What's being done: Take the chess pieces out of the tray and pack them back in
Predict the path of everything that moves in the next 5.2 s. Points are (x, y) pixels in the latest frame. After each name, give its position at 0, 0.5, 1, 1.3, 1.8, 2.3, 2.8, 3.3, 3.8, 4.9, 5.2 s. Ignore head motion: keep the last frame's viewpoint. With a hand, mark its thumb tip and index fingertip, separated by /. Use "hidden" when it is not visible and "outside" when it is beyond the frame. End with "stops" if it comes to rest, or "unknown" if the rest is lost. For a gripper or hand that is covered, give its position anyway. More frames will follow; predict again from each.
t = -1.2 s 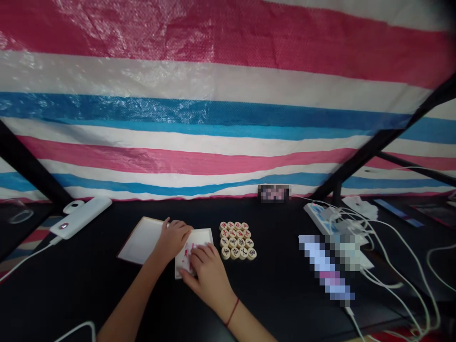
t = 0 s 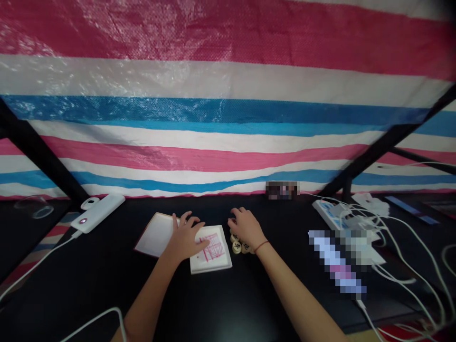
white square tray with red-printed sheet: (210, 249) (211, 250) (210, 252) (210, 252) (210, 252) (210, 252) (210, 252) (210, 252) (217, 269) (222, 264) (221, 265)
round cream chess piece stack: hidden (229, 220) (219, 220) (197, 235) (195, 236) (194, 237) hidden hidden hidden (202, 249) (202, 249)
round cream chess piece stack: (241, 221) (241, 221) (241, 221) (241, 221) (241, 221) (241, 221) (240, 220) (239, 218) (218, 232) (219, 240) (213, 243)
left hand: (206, 240)/(206, 226) (211, 253)/(213, 244) (195, 228)/(198, 225) (187, 226)/(194, 221) (197, 241)/(200, 230) (196, 240)/(200, 228) (198, 240)/(207, 229) (198, 239)/(204, 229) (203, 248)/(207, 246) (211, 254)/(211, 236) (211, 249)/(212, 240)
right hand: (231, 218)/(231, 215) (231, 221)/(229, 220) (219, 219)/(215, 211) (200, 239)/(192, 229) (202, 237)/(199, 234) (201, 237)/(195, 235) (236, 217)/(239, 216) (236, 223)/(237, 221) (215, 233)/(213, 230) (218, 243)/(213, 241) (218, 246)/(208, 240)

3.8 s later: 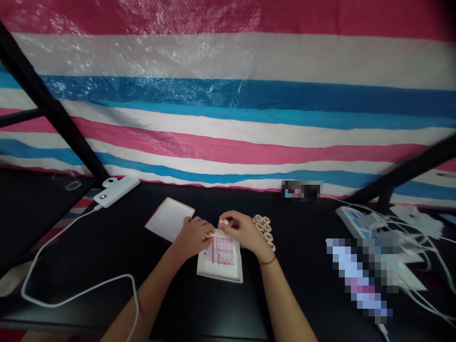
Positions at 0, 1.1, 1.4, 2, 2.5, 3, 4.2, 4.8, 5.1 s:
round cream chess piece stack: (224, 222) (225, 230) (219, 232) (214, 235) stops
round cream chess piece stack: (258, 219) (258, 219) (258, 219) (258, 215) (257, 213) (231, 225) (223, 231) (219, 235) (219, 235)
left hand: (208, 235)/(213, 234) (215, 242)/(217, 225) (216, 238)/(218, 230) (213, 238)/(220, 227) (212, 237)/(218, 235) (210, 240)/(217, 229) (222, 242)/(220, 231) (220, 240)/(225, 226) (219, 239)/(227, 237)
right hand: (221, 223)/(220, 220) (224, 232)/(219, 230) (223, 236)/(214, 228) (244, 214)/(242, 211) (252, 217)/(252, 213) (230, 221)/(228, 217) (226, 233)/(223, 227) (244, 218)/(241, 215) (262, 213)/(264, 209)

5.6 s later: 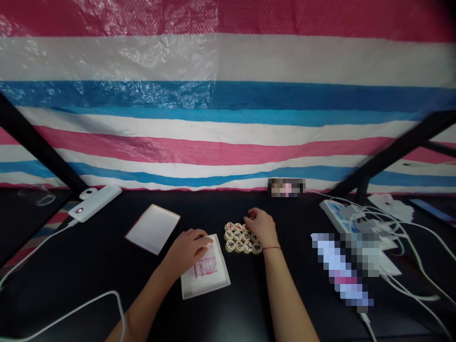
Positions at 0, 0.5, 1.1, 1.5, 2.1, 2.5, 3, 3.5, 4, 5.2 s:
round cream chess piece stack: (250, 217) (220, 227) (226, 223) (225, 223) (220, 228) (215, 233) (213, 240) stops
left hand: (204, 246)/(213, 244) (212, 248)/(211, 224) (204, 241)/(209, 234) (211, 246)/(213, 244) (213, 242)/(213, 242) (212, 244)/(211, 235) (208, 248)/(209, 231) (205, 246)/(208, 236) (205, 247)/(207, 234) (190, 248)/(204, 234)
right hand: (246, 217)/(246, 214) (219, 225)/(220, 220) (224, 220)/(224, 218) (223, 226)/(220, 219) (219, 230)/(214, 225) (216, 235)/(212, 227) (213, 244)/(209, 240) (213, 241)/(211, 241) (216, 242)/(212, 244) (237, 213)/(237, 210)

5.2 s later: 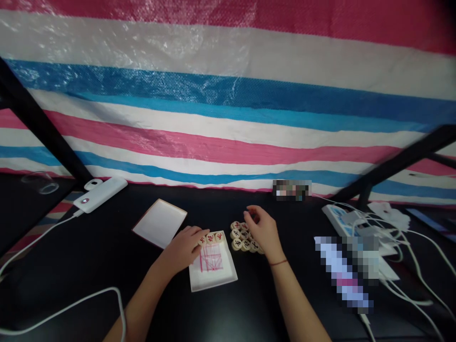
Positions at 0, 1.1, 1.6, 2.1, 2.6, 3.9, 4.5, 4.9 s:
round cream chess piece stack: (236, 226) (233, 225) (233, 217) (204, 228) (218, 222) (199, 247) stops
left hand: (197, 245)/(211, 231) (198, 243)/(206, 233) (202, 241)/(207, 230) (203, 232)/(206, 221) (197, 245)/(198, 241) (199, 261)/(205, 230) (200, 260)/(205, 231) (206, 252)/(210, 230)
right hand: (245, 213)/(245, 209) (231, 223)/(232, 218) (230, 217)/(231, 213) (202, 229)/(202, 225) (217, 219)/(216, 217) (206, 252)/(199, 258) (206, 253)/(201, 255) (238, 221)/(237, 219)

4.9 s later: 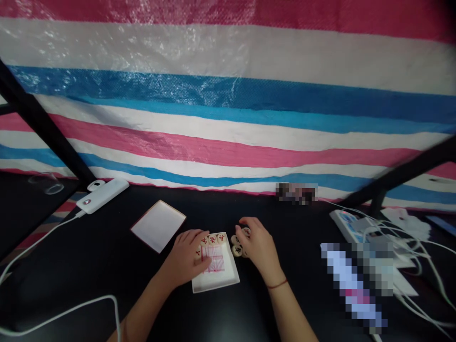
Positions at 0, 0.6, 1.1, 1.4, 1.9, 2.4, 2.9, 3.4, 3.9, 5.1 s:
round cream chess piece stack: (245, 230) (244, 227) (211, 239) (221, 231) (223, 233) (212, 246) (205, 254) (205, 254) (205, 253) hidden
round cream chess piece stack: (255, 232) (255, 232) (255, 232) (255, 232) (255, 232) (255, 232) (255, 232) (255, 232) (254, 230) (216, 234)
left hand: (205, 256)/(210, 234) (196, 253)/(209, 235) (207, 244)/(213, 231) (203, 241)/(209, 235) (205, 256)/(207, 259) (205, 255)/(208, 247) (201, 258)/(213, 233) (204, 258)/(214, 236) (203, 254)/(216, 241) (216, 239)/(220, 226)
right hand: (239, 225)/(238, 223) (243, 230)/(242, 227) (208, 240)/(211, 235) (219, 233)/(220, 230) (220, 235)/(221, 230) (217, 253)/(209, 246) (207, 259)/(203, 260) (210, 257)/(205, 258) (251, 229)/(249, 226) (217, 230)/(217, 226)

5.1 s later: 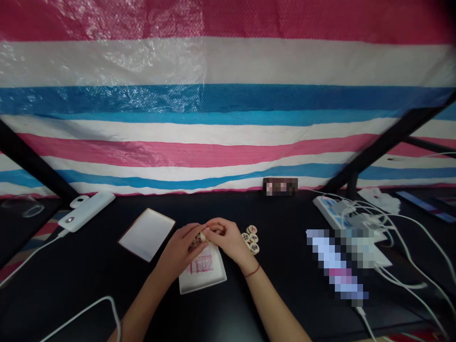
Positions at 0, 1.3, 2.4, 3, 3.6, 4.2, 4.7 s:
round cream chess piece stack: (202, 236) (205, 246) (202, 248) hidden hidden (201, 251) (201, 251)
round cream chess piece stack: (252, 230) (252, 230) (252, 230) (247, 228) (249, 227) (223, 230) (215, 248)
left hand: (204, 241)/(207, 227) (200, 254)/(204, 249) (200, 255)/(205, 232) (204, 253)/(211, 247) (202, 253)/(209, 247) (205, 256)/(213, 236) (207, 257)/(210, 234)
right hand: (203, 231)/(204, 228) (209, 252)/(200, 244) (209, 254)/(206, 250) (242, 224)/(243, 221) (247, 225)/(247, 222) (224, 229)/(221, 221) (211, 252)/(206, 242)

